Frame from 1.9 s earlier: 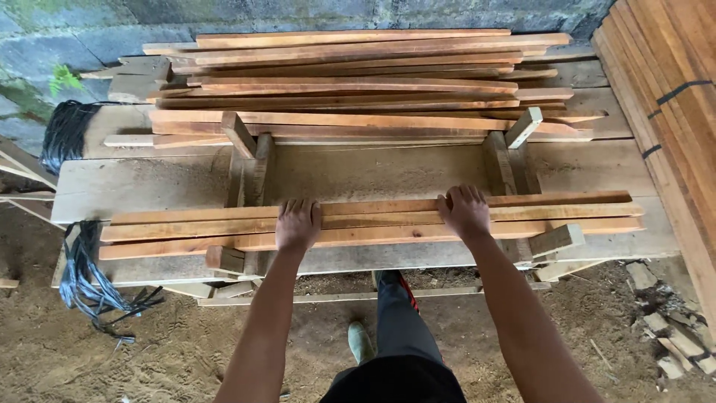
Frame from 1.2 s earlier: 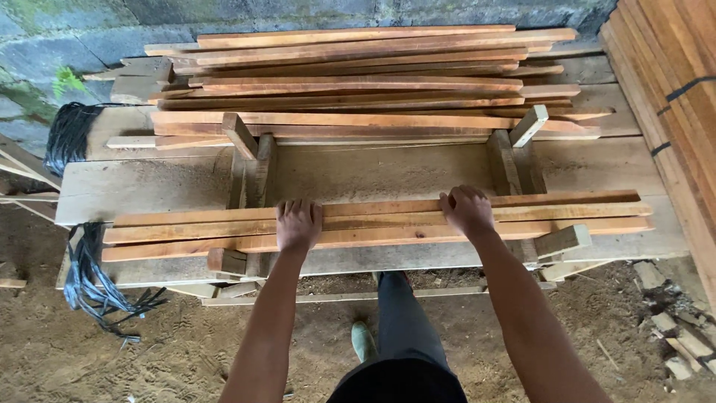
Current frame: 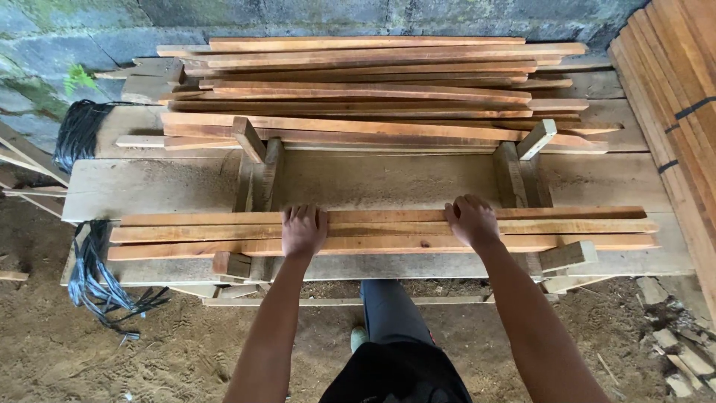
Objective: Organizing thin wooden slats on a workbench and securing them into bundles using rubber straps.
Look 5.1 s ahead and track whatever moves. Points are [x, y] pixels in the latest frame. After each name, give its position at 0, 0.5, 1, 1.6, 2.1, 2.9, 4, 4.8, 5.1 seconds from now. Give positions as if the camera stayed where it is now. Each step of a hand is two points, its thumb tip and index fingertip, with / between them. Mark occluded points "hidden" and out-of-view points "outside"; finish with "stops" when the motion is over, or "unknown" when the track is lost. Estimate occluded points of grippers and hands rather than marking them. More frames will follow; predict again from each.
bundle of thin wooden slats: [380, 231] [383, 231] [388, 230] [382, 229] [377, 232] [391, 237] [388, 235] [396, 234] [395, 232]
left hand: [320, 212]/[316, 216] [323, 212]/[317, 216] [323, 212]/[318, 215] [324, 209]/[318, 213] [323, 215]/[315, 215] [422, 260]/[407, 216] [417, 256]/[406, 216] [324, 261]/[318, 210] [318, 258]/[308, 209]
right hand: [448, 209]/[460, 215] [448, 207]/[460, 213] [450, 207]/[461, 210] [451, 206]/[461, 211] [453, 208]/[458, 213] [457, 268]/[451, 217] [476, 246]/[485, 209] [363, 259]/[375, 211] [335, 257]/[345, 210]

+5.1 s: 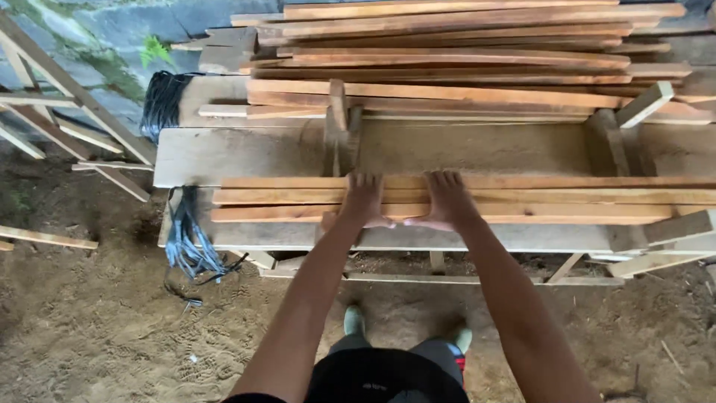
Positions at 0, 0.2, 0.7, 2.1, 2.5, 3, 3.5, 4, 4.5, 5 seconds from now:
bundle of thin wooden slats: [475, 199] [475, 201] [476, 199] [479, 204] [484, 203] [476, 198] [478, 195] [474, 201] [482, 194] [491, 210]
black rubber strap: hidden hidden hidden hidden hidden hidden hidden hidden [174, 151] [300, 188]
left hand: [390, 226]/[380, 175] [391, 228]/[379, 180] [387, 226]/[376, 180] [282, 226]/[275, 179] [284, 226]/[276, 180] [295, 231]/[276, 178] [206, 210]/[209, 208] [213, 218]/[209, 223] [194, 192]/[195, 192] [303, 235]/[298, 233]
right hand: [412, 224]/[424, 176] [409, 225]/[422, 177] [410, 225]/[421, 179] [363, 226]/[365, 180] [369, 221]/[365, 179] [309, 199]/[324, 182] [332, 196]/[334, 193] [328, 198]/[333, 204] [325, 193]/[330, 197] [289, 194]/[280, 199]

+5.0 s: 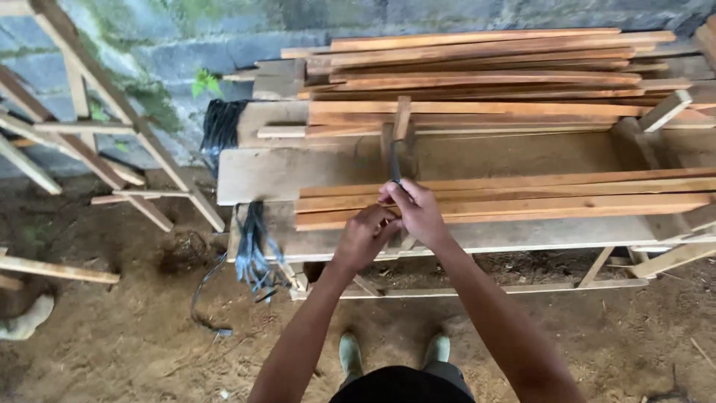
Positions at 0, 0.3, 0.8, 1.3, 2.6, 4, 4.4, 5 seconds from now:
black rubber strap: [396, 179] [443, 185] [492, 186] [488, 176] [498, 179] [496, 136] [471, 168] [455, 181]
left hand: [399, 224]/[393, 222] [434, 196]/[431, 189] [465, 184]/[472, 183] [453, 177]/[458, 174] [476, 180]/[475, 175] [453, 233]/[444, 237] [456, 237]/[436, 228] [456, 231]/[456, 237]
right hand: [389, 184]/[379, 191] [455, 202]/[459, 224] [548, 189]/[532, 192] [540, 177]/[533, 170] [502, 178]/[496, 178] [478, 143]/[477, 145] [461, 184]/[461, 182] [457, 179]/[450, 183]

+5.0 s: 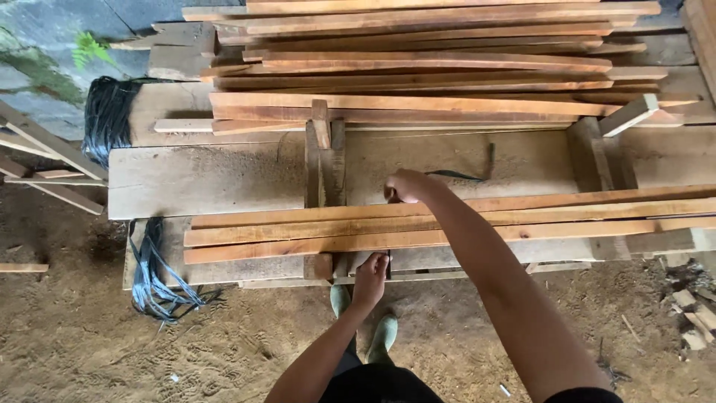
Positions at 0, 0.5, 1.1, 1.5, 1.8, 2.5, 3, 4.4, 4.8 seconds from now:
black rubber strap: [394, 197] [407, 218] [420, 238] [405, 235] [383, 240] [375, 205] [373, 204] [363, 206] [363, 208]
left hand: [387, 258]/[389, 261] [388, 276]/[385, 293] [392, 295]/[403, 301] [369, 255]/[382, 259] [365, 229]/[370, 220] [381, 191]/[375, 190] [379, 191]/[371, 187] [368, 188]/[366, 195] [366, 172]/[371, 198]
right hand: [398, 193]/[391, 195] [408, 207]/[411, 201] [431, 252]/[417, 242] [433, 260]/[404, 245] [400, 217]/[390, 204] [381, 179]/[375, 180] [383, 178]/[375, 172] [386, 191]/[375, 179] [374, 190]/[364, 190]

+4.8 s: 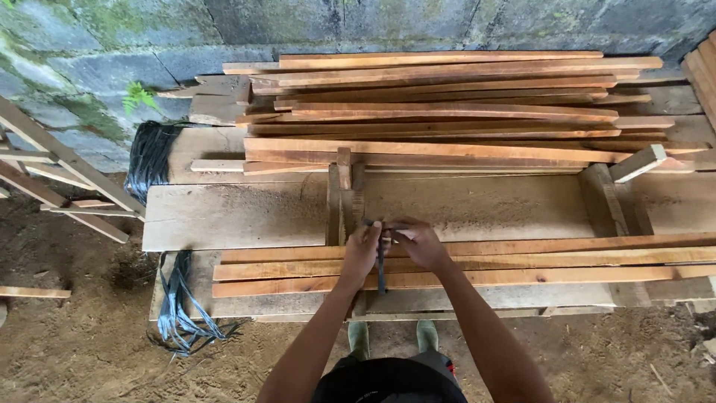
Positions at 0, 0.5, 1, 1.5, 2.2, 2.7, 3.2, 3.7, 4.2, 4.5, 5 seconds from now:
black rubber strap: [380, 249] [387, 246] [390, 241] [394, 241] [394, 242] [393, 240] [392, 245] [396, 247] [384, 252] [386, 249] [381, 253]
left hand: [383, 215]/[387, 238] [376, 220]/[379, 238] [379, 225]/[376, 240] [377, 219]/[372, 219] [384, 224]/[384, 231] [380, 223]/[381, 226] [382, 233]/[384, 231] [393, 249]/[390, 252] [371, 223]/[381, 231] [375, 238]/[387, 245] [376, 241]/[387, 249]
right hand: [390, 231]/[381, 231] [406, 206]/[400, 217] [395, 217]/[396, 225] [391, 214]/[394, 216] [392, 227]/[394, 227] [388, 220]/[398, 230] [385, 222]/[399, 227] [391, 221]/[398, 225] [389, 219]/[389, 229] [378, 215]/[382, 221] [387, 188]/[386, 199]

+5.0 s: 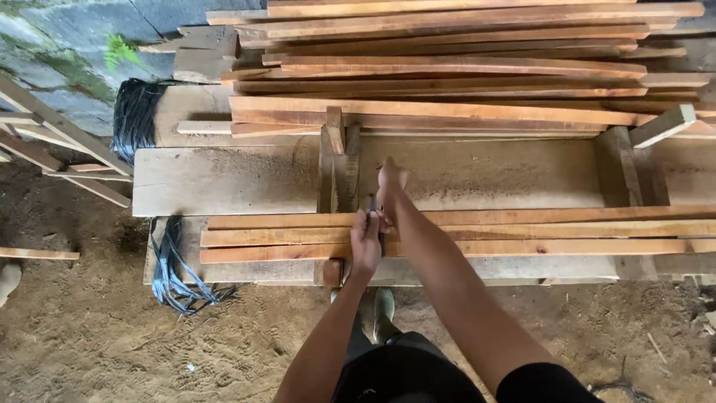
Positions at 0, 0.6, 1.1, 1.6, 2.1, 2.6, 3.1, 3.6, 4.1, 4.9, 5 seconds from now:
left hand: [371, 212]/[383, 220] [377, 212]/[385, 224] [372, 213]/[382, 226] [379, 217]/[384, 219] [372, 219]/[381, 231] [372, 215]/[384, 226] [359, 213]/[365, 225] [369, 219]/[383, 228] [376, 220]/[383, 225] [369, 221]/[379, 232] [370, 219]/[381, 231]
right hand: [387, 157]/[386, 169] [373, 162]/[374, 179] [365, 165]/[367, 180] [361, 163]/[368, 179] [369, 158]/[369, 176] [364, 160]/[370, 176] [366, 165]/[373, 180] [368, 164]/[370, 183] [367, 170]/[369, 177] [370, 164]/[371, 183] [370, 164]/[372, 182]

